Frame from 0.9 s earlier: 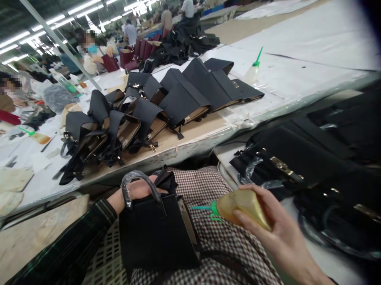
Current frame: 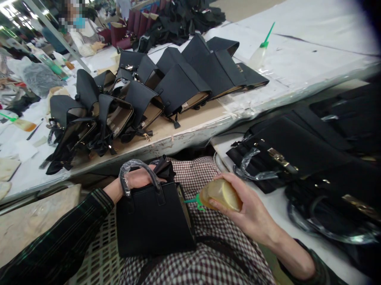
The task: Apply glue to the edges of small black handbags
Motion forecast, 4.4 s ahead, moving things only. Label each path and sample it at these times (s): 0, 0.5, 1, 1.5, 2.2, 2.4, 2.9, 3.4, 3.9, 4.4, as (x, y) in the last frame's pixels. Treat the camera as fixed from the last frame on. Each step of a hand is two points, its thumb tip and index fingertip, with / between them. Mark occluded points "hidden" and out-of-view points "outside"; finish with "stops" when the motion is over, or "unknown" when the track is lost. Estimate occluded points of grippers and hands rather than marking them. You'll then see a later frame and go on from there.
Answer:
glue squeeze bottle with green nozzle: (219, 196) (220, 211) (230, 204) (212, 196) (206, 194) (207, 193) (209, 196) (207, 206) (214, 209) (217, 206)
small black handbag: (153, 218) (154, 219) (147, 213) (146, 205) (147, 219) (147, 220) (147, 224) (145, 232) (147, 235) (149, 232)
left hand: (167, 183)/(172, 176) (169, 183)/(170, 180) (159, 189)/(162, 181) (151, 194)/(154, 188) (145, 216)/(154, 219) (140, 223)/(151, 226) (141, 233)/(152, 236) (138, 256)/(151, 257) (141, 257)/(152, 260) (140, 252)/(153, 256)
right hand: (210, 199)/(214, 180) (211, 216)/(212, 197) (225, 201)/(226, 188) (204, 198)/(211, 182) (200, 193)/(203, 183) (201, 191)/(205, 181) (206, 193)/(209, 184) (201, 201)/(205, 192) (208, 203)/(211, 198) (211, 205)/(218, 191)

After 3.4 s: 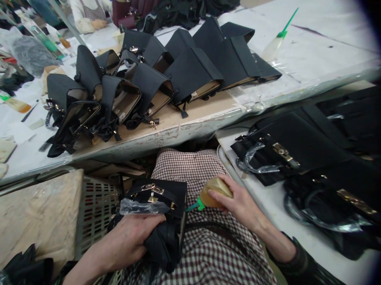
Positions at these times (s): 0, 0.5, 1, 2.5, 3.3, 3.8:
glue squeeze bottle with green nozzle: (215, 193) (222, 197) (224, 194) (226, 211) (232, 205) (235, 228)
small black handbag: (155, 215) (156, 218) (158, 215) (160, 214) (161, 210) (164, 207)
left hand: (148, 236)/(162, 238) (151, 237)/(163, 240) (150, 232)/(163, 237) (155, 229)/(169, 232) (157, 225)/(167, 226) (161, 219)/(160, 223)
right hand: (209, 189)/(211, 181) (217, 191)/(218, 187) (219, 192)/(225, 180) (221, 203)/(220, 201) (229, 199)/(229, 192) (231, 227)/(229, 202)

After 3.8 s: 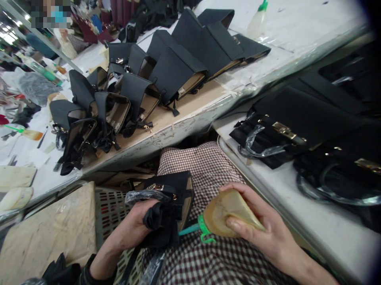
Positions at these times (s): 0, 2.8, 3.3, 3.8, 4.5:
glue squeeze bottle with green nozzle: (231, 215) hidden hidden hidden (207, 188)
small black handbag: (166, 206) hidden hidden (158, 183) (164, 183)

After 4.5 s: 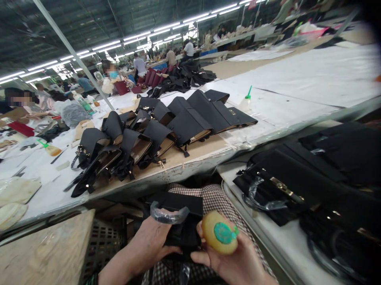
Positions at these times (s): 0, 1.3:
glue squeeze bottle with green nozzle: (220, 233) (230, 221)
small black handbag: (177, 222) (176, 250)
left hand: (180, 249)/(182, 215) (170, 220)/(169, 220)
right hand: (227, 222)/(210, 219) (237, 208)/(203, 209)

